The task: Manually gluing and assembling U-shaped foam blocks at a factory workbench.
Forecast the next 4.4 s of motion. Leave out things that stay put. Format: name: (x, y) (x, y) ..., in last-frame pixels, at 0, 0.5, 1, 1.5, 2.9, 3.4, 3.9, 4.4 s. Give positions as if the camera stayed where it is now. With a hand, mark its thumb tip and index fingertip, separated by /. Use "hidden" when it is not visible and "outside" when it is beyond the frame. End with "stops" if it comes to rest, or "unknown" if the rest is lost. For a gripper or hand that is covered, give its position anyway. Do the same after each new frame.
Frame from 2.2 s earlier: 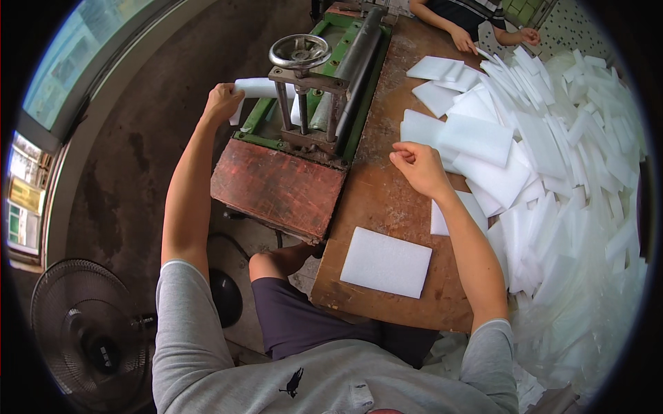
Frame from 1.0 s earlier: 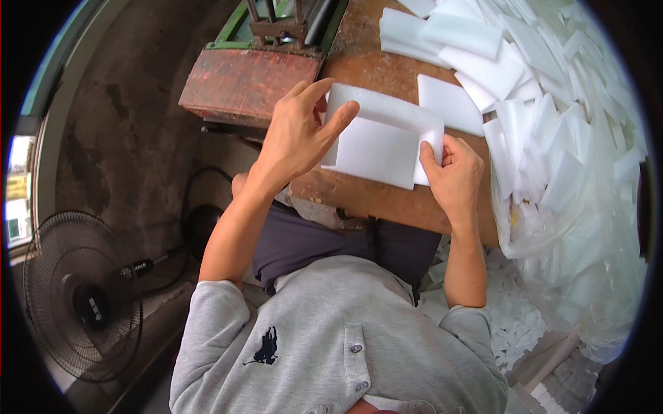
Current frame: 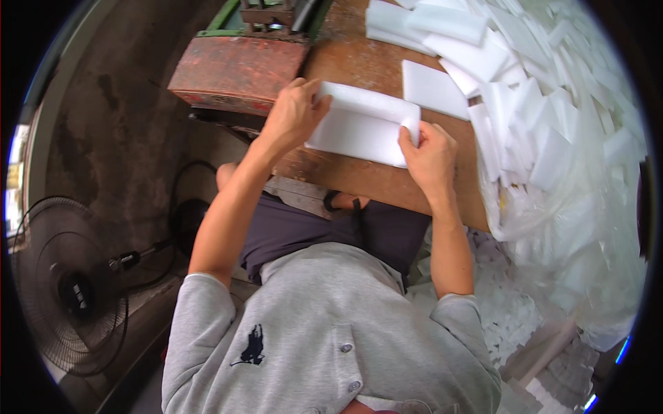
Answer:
U-shaped white foam block: (370, 101) (370, 101) (397, 122) (403, 118) hidden hidden hidden hidden
flat white foam sheet: (356, 135) (356, 135) (394, 154) (399, 149) hidden hidden hidden hidden
U-shaped white foam block: hidden hidden hidden hidden hidden (591, 108) (324, 127) (181, 24)
flat white foam sheet: (448, 23) (448, 23) (448, 23) (448, 23) (340, 44) (371, 125) stops
left hand: (327, 97)/(317, 90) (330, 98)/(318, 98) (434, 248)/(451, 222) (378, 152)/(396, 109) (306, 47)/(296, 41) (346, 119)/(325, 86) (277, 147)/(268, 121) (150, 57)/(145, 51)
right hand: (402, 129)/(413, 135) (400, 128)/(413, 138) (431, 144)/(445, 152) (422, 135)/(434, 144) unknown

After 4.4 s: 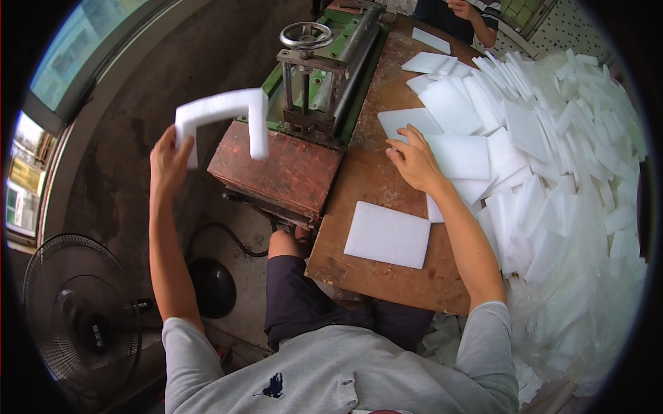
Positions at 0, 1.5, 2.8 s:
U-shaped white foam block: (220, 106) (402, 192) (394, 209)
left hand: (189, 136)/(183, 125) (354, 189)/(341, 171) (360, 206)/(353, 192)
right hand: (387, 149)/(389, 142) (433, 212)/(444, 221) (422, 229)/(433, 236)

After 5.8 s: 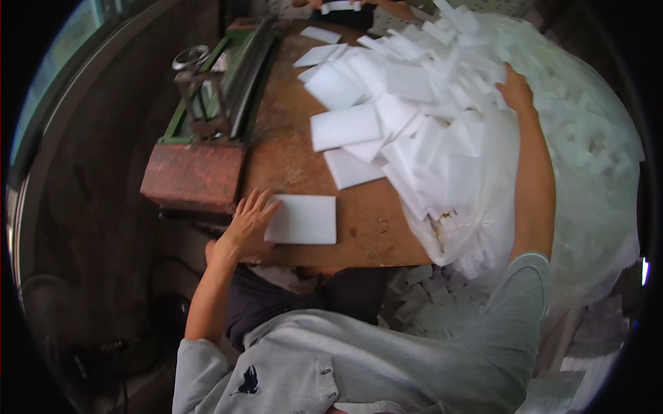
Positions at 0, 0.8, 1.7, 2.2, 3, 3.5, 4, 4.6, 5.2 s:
U-shaped white foam block: (491, 68) (524, 58) (228, 192) (150, 112) (250, 103) (292, 161) (293, 189) stops
left hand: (267, 243)/(277, 201) (278, 244)/(276, 215) (198, 213)/(187, 200) (131, 128)/(128, 132) (193, 101)/(193, 104) (237, 167)/(230, 160) (257, 192)/(250, 189) (254, 193)/(247, 192) (261, 200)/(249, 191)
right hand: (499, 78)/(505, 57) (496, 76)/(511, 76) (333, 147)/(337, 128) (300, 153)/(302, 139) (265, 111)/(276, 113) (321, 179)/(335, 181) (321, 203)/(336, 208) (317, 205)/(330, 207) (325, 200)/(335, 202)

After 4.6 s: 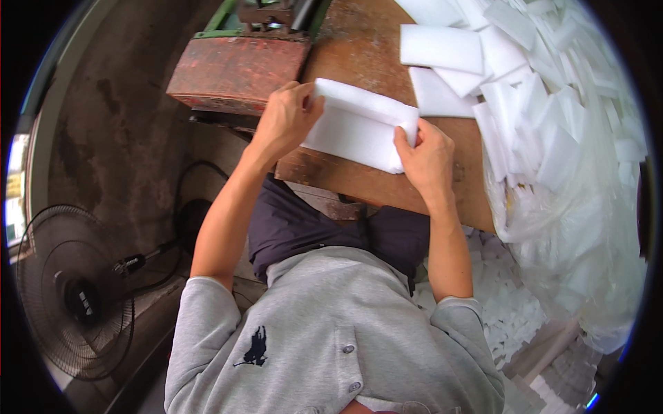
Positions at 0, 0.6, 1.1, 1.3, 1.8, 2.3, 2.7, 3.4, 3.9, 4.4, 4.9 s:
U-shaped white foam block: (367, 102) (364, 100) (417, 130) (397, 139) (452, 140) hidden hidden hidden hidden hidden hidden
flat white foam sheet: (351, 137) (358, 136) (422, 163) (392, 175) (456, 185) hidden hidden hidden hidden hidden hidden
U-shaped white foam block: hidden hidden hidden hidden hidden hidden hidden hidden hidden (301, 95) (219, 2)
flat white foam sheet: (442, 48) (442, 48) (442, 48) (442, 48) (442, 48) (439, 45) (371, 142) (361, 151) stops
left hand: (319, 98)/(310, 94) (327, 107)/(313, 94) (400, 167)/(400, 117) (378, 188)/(385, 130) (383, 84)/(360, 28) (404, 70)/(416, 17) (330, 174)/(359, 114) (379, 136)/(373, 90) (390, 145)/(381, 94) (247, 126)/(237, 103) (187, 22)/(184, 25)
right hand: (397, 129)/(411, 136) (405, 126)/(416, 132) (428, 145)/(432, 136) (417, 156)/(422, 145) (511, 179)/(509, 187) unknown

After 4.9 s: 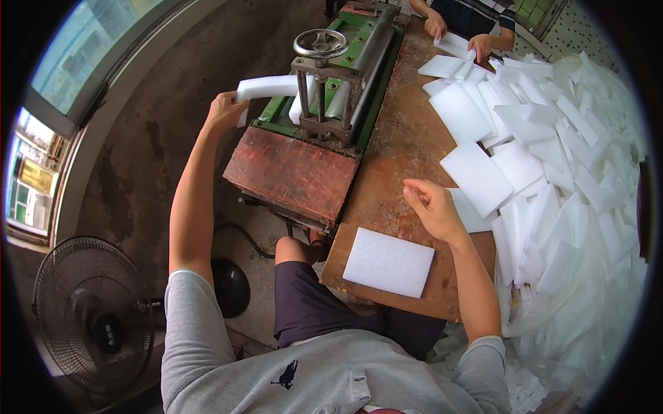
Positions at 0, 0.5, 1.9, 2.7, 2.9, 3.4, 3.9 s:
U-shaped white foam block: (275, 86) (311, 92) (403, 236) (404, 234) (404, 236) (400, 238) (431, 234)
flat white foam sheet: (388, 262) (388, 262) (388, 262) (388, 262) (388, 262) (388, 262) (424, 267)
left hand: (243, 101)/(239, 102) (291, 94)/(284, 94) (364, 237)/(358, 215) (365, 236)/(360, 217) (366, 236)/(361, 219) (363, 236)/(356, 231) (434, 344)/(449, 324)
right hand: (403, 189)/(405, 182) (373, 116)/(382, 130) (426, 265)/(436, 264) (429, 262)/(439, 267) (429, 262)/(438, 264) (424, 261)/(433, 264) (454, 259)/(462, 261)

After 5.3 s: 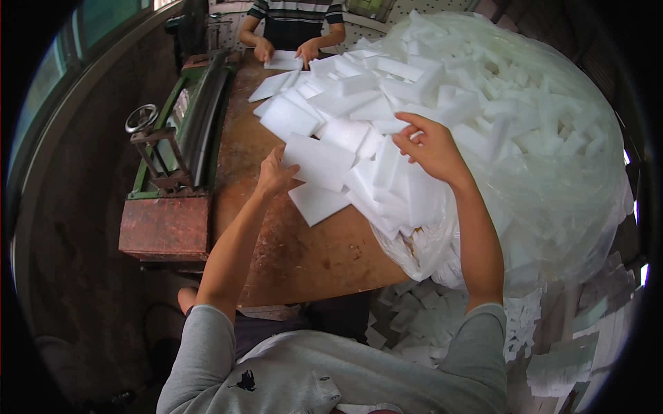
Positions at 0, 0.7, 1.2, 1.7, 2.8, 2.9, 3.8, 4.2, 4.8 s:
U-shaped white foam block: (404, 68) (346, 66) (255, 102) (143, 194) (193, 142) (196, 141) (248, 208) stops
flat white foam sheet: (318, 161) (260, 240) stops
left hand: (296, 165)/(281, 144) (263, 264)/(262, 238) (215, 218)/(197, 202) (127, 232)/(120, 225) (167, 152)/(163, 158) (165, 150)/(164, 156) (227, 212)/(216, 211) (225, 214)/(215, 215) (226, 216)/(218, 220)
right hand: (405, 139)/(403, 113) (365, 89)/(353, 77) (320, 140)/(300, 130) (276, 247)/(259, 227) (219, 144)/(233, 148) (222, 144)/(236, 147) (289, 214)/(302, 217) (287, 216)/(299, 219) (288, 219)/(304, 221)

